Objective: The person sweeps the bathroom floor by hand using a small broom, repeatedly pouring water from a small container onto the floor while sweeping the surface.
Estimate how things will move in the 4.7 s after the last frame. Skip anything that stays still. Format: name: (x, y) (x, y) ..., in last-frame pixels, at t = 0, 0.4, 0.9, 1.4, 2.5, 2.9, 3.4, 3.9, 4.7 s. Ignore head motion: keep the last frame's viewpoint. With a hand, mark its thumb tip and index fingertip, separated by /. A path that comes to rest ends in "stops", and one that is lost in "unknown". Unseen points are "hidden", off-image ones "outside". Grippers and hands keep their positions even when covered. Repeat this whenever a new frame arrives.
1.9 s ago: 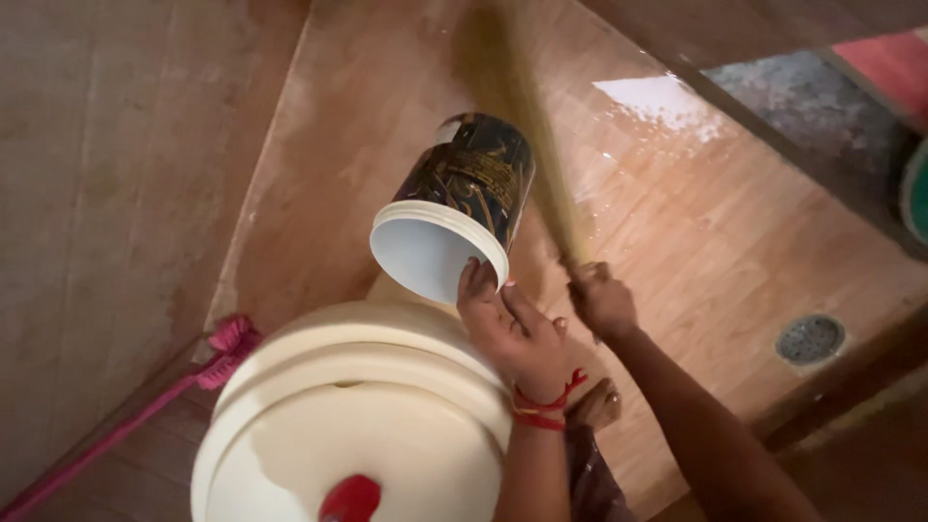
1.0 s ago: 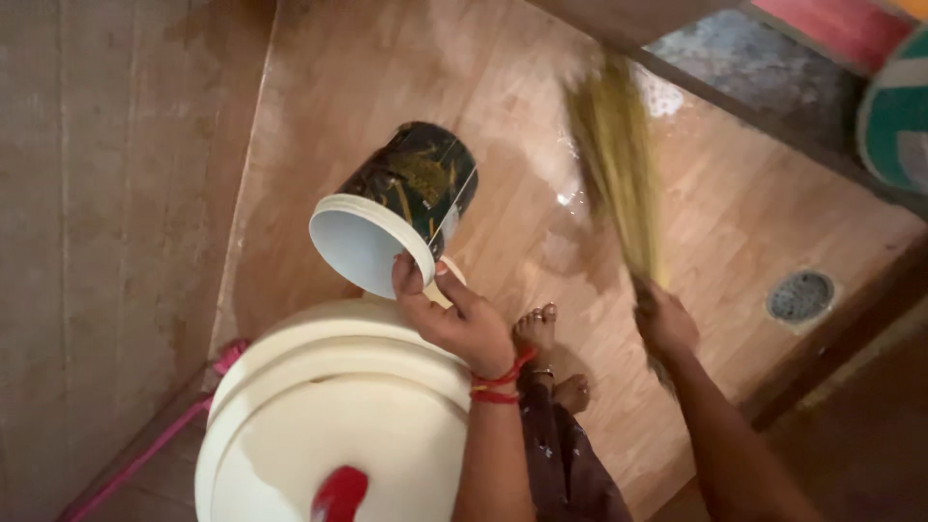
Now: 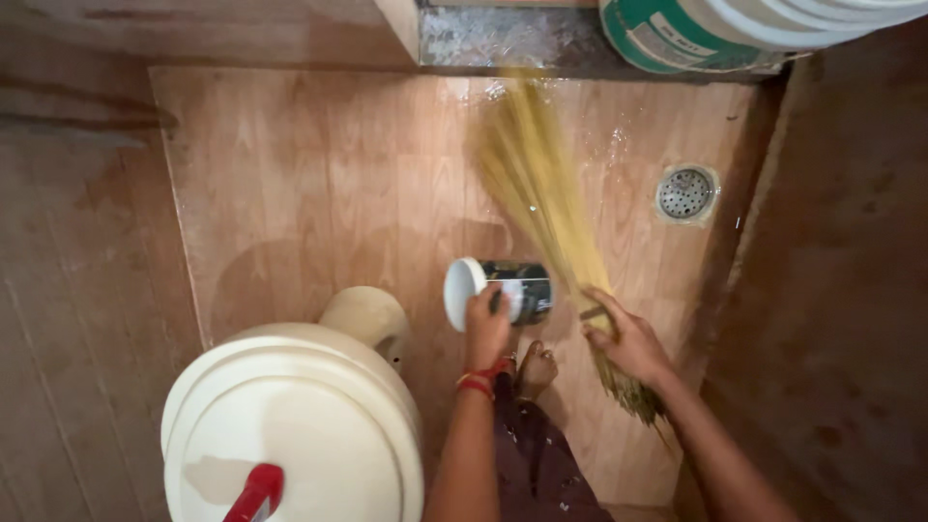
small black container with white interior: (499, 293) (582, 220) (639, 203) (662, 150) outside (599, 18) outside outside (326, 256)
straw hand broom: (563, 239) (484, 220) (531, 177) (531, 76) outside outside outside outside (670, 104)
left hand: (502, 294)/(496, 283) (546, 270)/(547, 264) (622, 252)/(606, 251) (612, 221)/(577, 190) (673, 31)/(666, 31) (649, 51)/(641, 49) (750, 11)/(741, 10) outside (302, 264)/(293, 263)
right hand: (585, 331)/(589, 288) (580, 341)/(580, 279) (697, 325)/(644, 304) (580, 292)/(584, 228) outside outside outside outside (659, 270)/(694, 238)

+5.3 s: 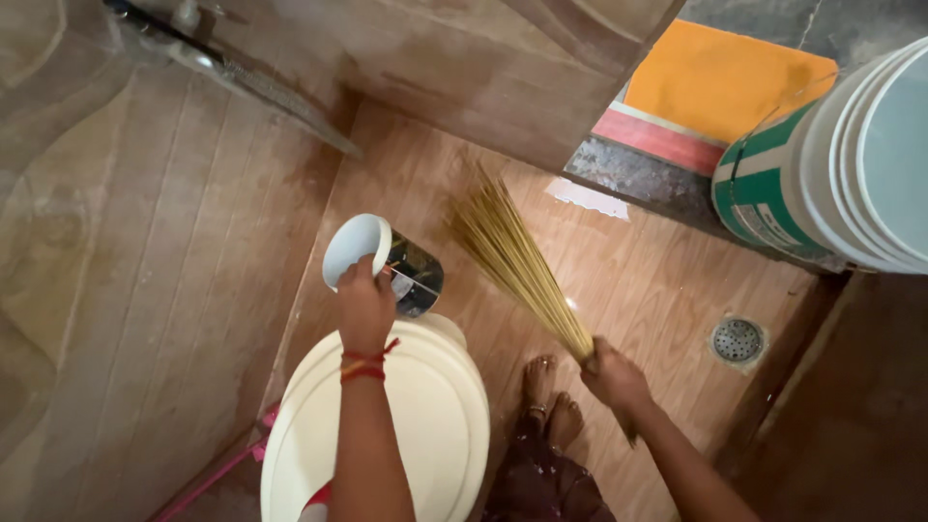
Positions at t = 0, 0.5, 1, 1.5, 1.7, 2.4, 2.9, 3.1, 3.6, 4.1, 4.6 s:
small black container with white interior: (384, 267) (463, 322) (541, 380) (492, 337) (472, 317) (467, 306) (466, 305) (471, 304) (461, 302) (491, 307) (519, 327)
straw hand broom: (539, 283) (540, 286) (602, 322) (579, 401) (661, 390) (599, 325) (540, 297) (488, 270) (507, 244) (533, 356) (597, 372)
left hand: (386, 271)/(377, 258) (427, 296)/(422, 281) (550, 406)/(551, 390) (499, 377)/(494, 366) (478, 356)/(479, 351) (479, 340)/(478, 340) (481, 339)/(475, 335) (483, 340)/(477, 336) (477, 340)/(472, 335) (492, 345)/(491, 342) (511, 366)/(515, 359)
right hand: (585, 373)/(593, 346) (575, 363)/(588, 345) (619, 402)/(636, 387) (626, 450)/(602, 432) (670, 455)/(660, 437) (568, 401)/(570, 384) (552, 371)/(547, 354) (524, 383)/(521, 363) (525, 312)/(530, 308) (557, 406)/(555, 386) (605, 453)/(602, 444)

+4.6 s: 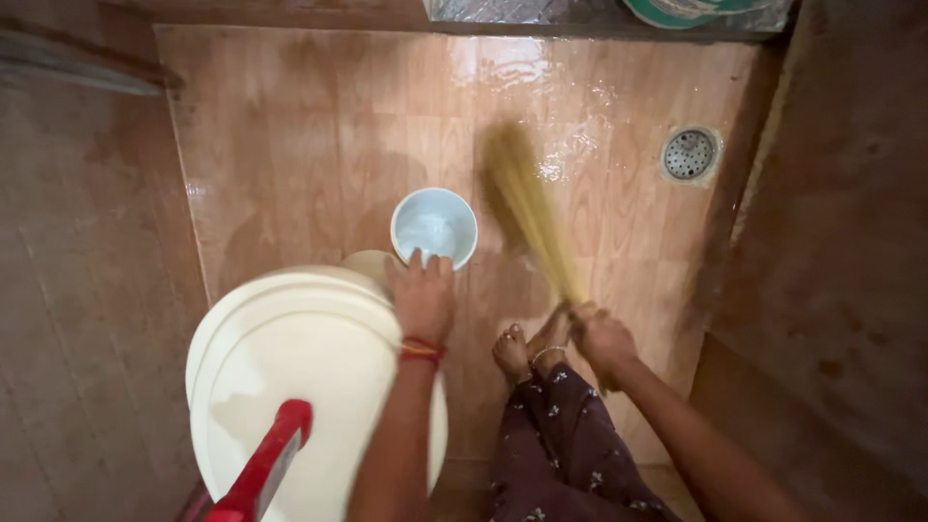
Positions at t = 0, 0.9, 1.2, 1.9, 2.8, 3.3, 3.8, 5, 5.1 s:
small black container with white interior: (434, 231) (479, 368) (521, 318) (494, 263) (319, 203) (184, 240) (207, 242) (209, 224) (240, 218)
straw hand broom: (548, 246) (602, 251) (572, 286) (547, 279) (519, 176) (371, 235) (354, 198) (433, 131) (444, 146)
left hand: (440, 277)/(443, 268) (492, 345)/(490, 335) (537, 350)/(534, 340) (515, 302)/(498, 288) (351, 245)/(324, 238) (237, 258)/(214, 256) (244, 253)/(231, 254) (256, 247)/(251, 248) (288, 242)/(287, 246)
right hand: (580, 327)/(576, 318) (635, 347)/(632, 322) (624, 369)/(612, 348) (581, 312)/(570, 304) (562, 239)/(551, 228) (440, 256)/(426, 246) (431, 233)/(408, 220) (468, 204)/(481, 195) (471, 227)/(479, 212)

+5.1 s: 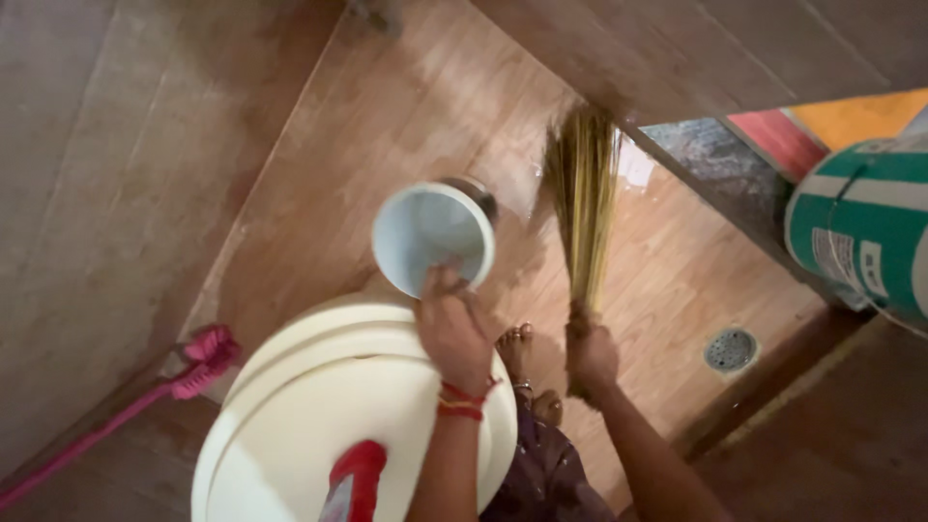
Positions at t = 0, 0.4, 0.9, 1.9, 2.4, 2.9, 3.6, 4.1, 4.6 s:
small black container with white interior: (435, 236) (558, 298) (560, 361) (590, 408) (629, 376) (675, 347) (715, 317) (728, 313) (738, 357)
straw hand broom: (584, 239) (582, 260) (563, 371) (663, 423) (624, 365) (663, 349) (758, 387) (699, 370) (695, 398)
left hand: (469, 289)/(465, 291) (573, 347)/(566, 333) (563, 402)/(559, 390) (585, 452)/(580, 444) (622, 422)/(615, 413) (660, 387)/(657, 378) (695, 349)/(699, 339) (705, 348)/(708, 337) (715, 389)/(718, 381)
right hand: (566, 323)/(577, 312) (590, 335)/(594, 333) (573, 431)/(568, 412) (663, 495)/(653, 476) (641, 431)/(622, 408) (648, 428)/(648, 402) (728, 403)/(736, 396) (663, 401)/(669, 387) (658, 435)/(663, 416)

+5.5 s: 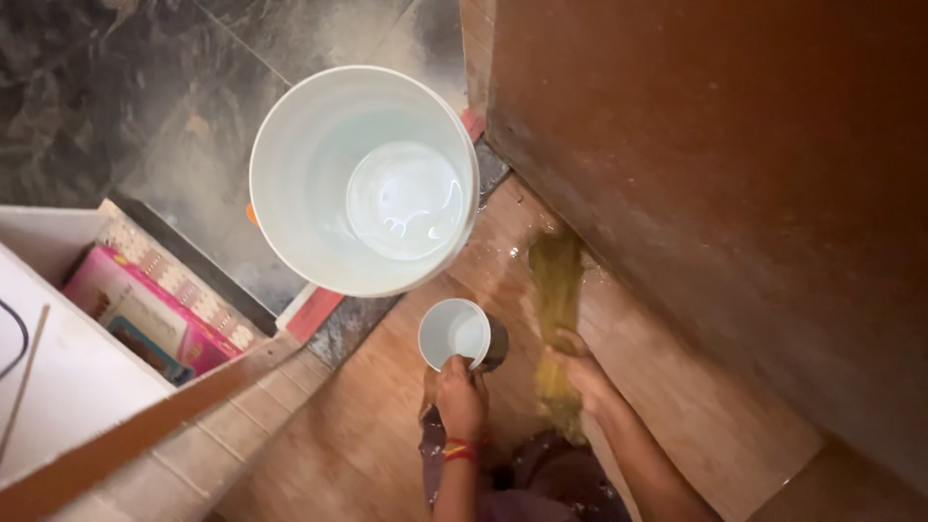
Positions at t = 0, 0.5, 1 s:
small black container with white interior: (461, 336) (431, 331) (446, 323)
straw hand broom: (558, 326) (548, 343) (546, 366)
left hand: (477, 368)/(468, 364) (433, 367)/(431, 357) (438, 360)/(437, 350)
right hand: (546, 348)/(551, 330) (533, 382)/(542, 363) (517, 402)/(526, 386)

